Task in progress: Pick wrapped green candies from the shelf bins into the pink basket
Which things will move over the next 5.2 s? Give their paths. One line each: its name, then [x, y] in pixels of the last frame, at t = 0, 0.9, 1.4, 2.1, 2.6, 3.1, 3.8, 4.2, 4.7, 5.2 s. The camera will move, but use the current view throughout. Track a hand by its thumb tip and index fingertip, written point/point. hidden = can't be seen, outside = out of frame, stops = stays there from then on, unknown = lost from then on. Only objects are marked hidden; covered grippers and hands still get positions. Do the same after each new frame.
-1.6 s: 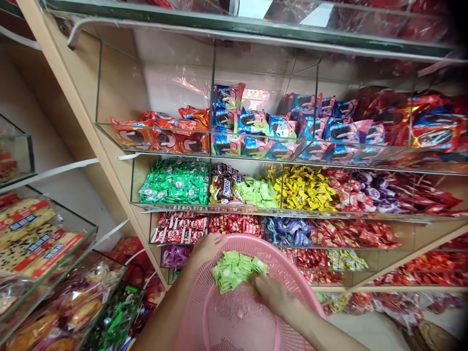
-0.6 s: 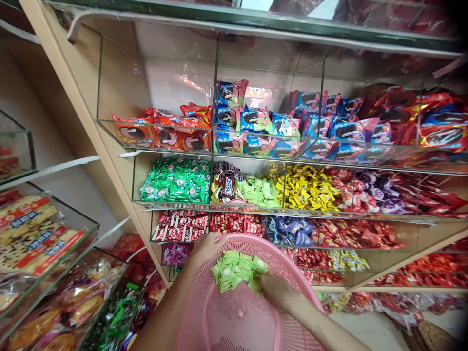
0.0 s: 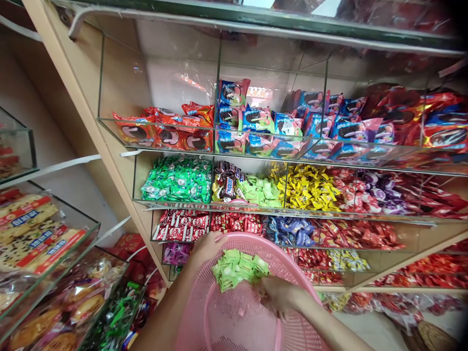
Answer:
pink plastic basket: [249, 300] [249, 298] [249, 299] [248, 299] [247, 298] [248, 299] [248, 297] [251, 290] [248, 281] [247, 278]
right hand: [269, 305]/[262, 310] [269, 297]/[264, 302] [271, 300]/[265, 303] [280, 307]/[272, 306] [272, 307]/[261, 309] [269, 298]/[260, 300] [267, 275]/[259, 274] [273, 224]/[261, 221] [245, 179]/[249, 183] [242, 183]/[243, 187]

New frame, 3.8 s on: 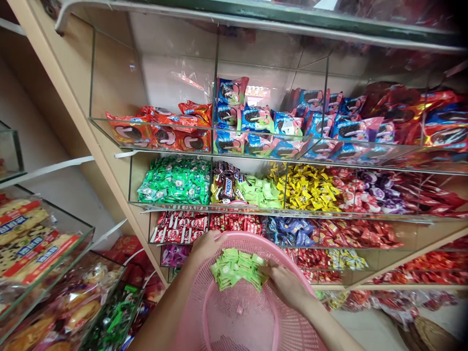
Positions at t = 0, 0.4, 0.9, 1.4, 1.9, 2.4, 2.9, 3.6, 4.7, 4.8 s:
pink plastic basket: [248, 300] [251, 292] [249, 284] stops
right hand: [268, 277]/[260, 275] [273, 226]/[262, 223] [244, 180]/[248, 184] [241, 184]/[243, 188] [253, 171]/[255, 179] [248, 187]/[247, 188] [244, 188]/[243, 190] [261, 186]/[266, 188] [260, 191]/[263, 184] [260, 195]/[262, 186]

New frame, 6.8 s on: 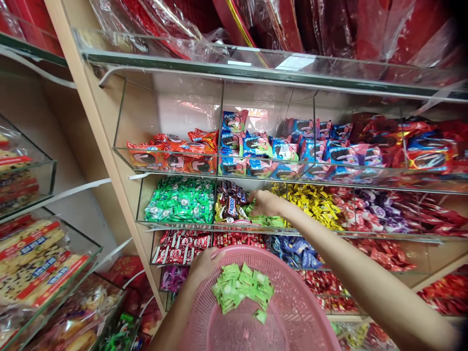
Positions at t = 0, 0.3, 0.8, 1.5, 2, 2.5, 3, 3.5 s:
pink plastic basket: [253, 309] [252, 309] [253, 310] [255, 316] [255, 315] [256, 317] [256, 319] [255, 322]
handful of light green wrapped candies: [252, 203] [251, 203] [258, 203] [277, 210] [249, 270] [243, 271] hidden hidden
right hand: [253, 217]/[249, 202] [252, 220]/[246, 204] [259, 216]/[253, 202] [273, 224]/[265, 208] [259, 276]/[249, 266] [252, 265]/[243, 261] [256, 269]/[242, 264] unknown

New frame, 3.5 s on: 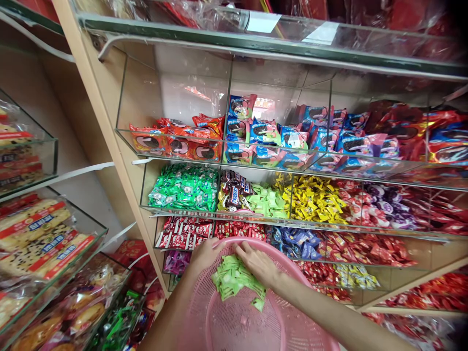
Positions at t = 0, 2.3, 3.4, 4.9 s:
pink plastic basket: [253, 304] [256, 298] [254, 296] [253, 290]

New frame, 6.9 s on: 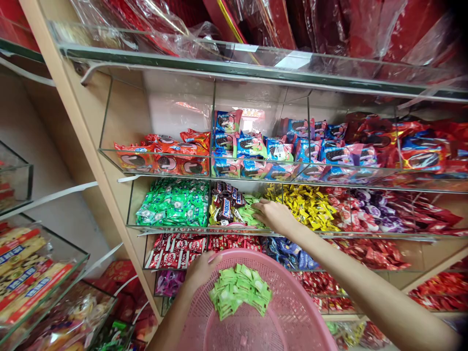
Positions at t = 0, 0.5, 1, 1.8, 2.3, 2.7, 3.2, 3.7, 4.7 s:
pink plastic basket: [251, 311] [251, 310] [251, 311] [250, 310] [250, 310] [251, 315] [251, 322] [250, 330] [258, 339]
pile of light green wrapped candies: [241, 290] [240, 289] [241, 289] [240, 289] [240, 289] [241, 288] [239, 291] [231, 299] [242, 301]
handful of light green wrapped candies: hidden hidden hidden [258, 203] [252, 203] [252, 204] [254, 208] [241, 286] hidden
left hand: [222, 255]/[217, 262] [222, 255]/[218, 260] [222, 255]/[219, 261] [222, 255]/[219, 260] [222, 256]/[218, 259] [222, 256]/[218, 261] [221, 256]/[217, 257] [224, 257]/[218, 265] [230, 263]/[225, 263]
right hand: [256, 213]/[255, 210] [257, 213]/[255, 208] [259, 212]/[257, 213] [260, 214]/[255, 204] [252, 214]/[251, 205] [252, 214]/[251, 208] [255, 212]/[252, 209] [243, 291]/[239, 287] [210, 327]/[212, 326]

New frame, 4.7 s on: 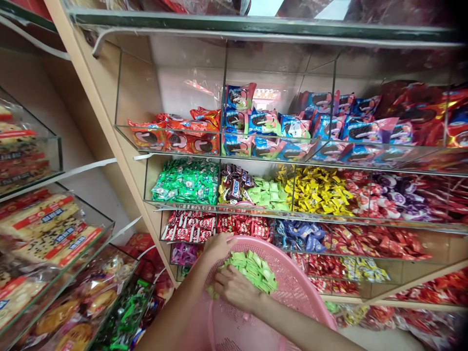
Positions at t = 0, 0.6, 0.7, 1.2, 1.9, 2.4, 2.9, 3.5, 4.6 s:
pink plastic basket: [260, 303] [263, 301] [263, 302] [276, 314] [291, 326] [285, 321] [283, 319] [280, 317] [278, 298]
pile of light green wrapped candies: [247, 272] [254, 272] [256, 273] [270, 285] [281, 294] [278, 291] [276, 289] [273, 287] [267, 283]
left hand: [237, 239]/[233, 240] [245, 239]/[239, 240] [247, 240]/[242, 240] [258, 248]/[252, 251] [267, 255]/[259, 258] [263, 252]/[255, 254] [262, 250]/[254, 254] [260, 249]/[252, 252] [254, 245]/[248, 250]
right hand: [218, 290]/[220, 290] [223, 297]/[222, 285] [224, 297]/[223, 286] [234, 302]/[234, 290] [246, 313]/[245, 305] [243, 323]/[237, 307] [237, 304]/[239, 292] [231, 311]/[235, 293] [275, 183]/[266, 185]

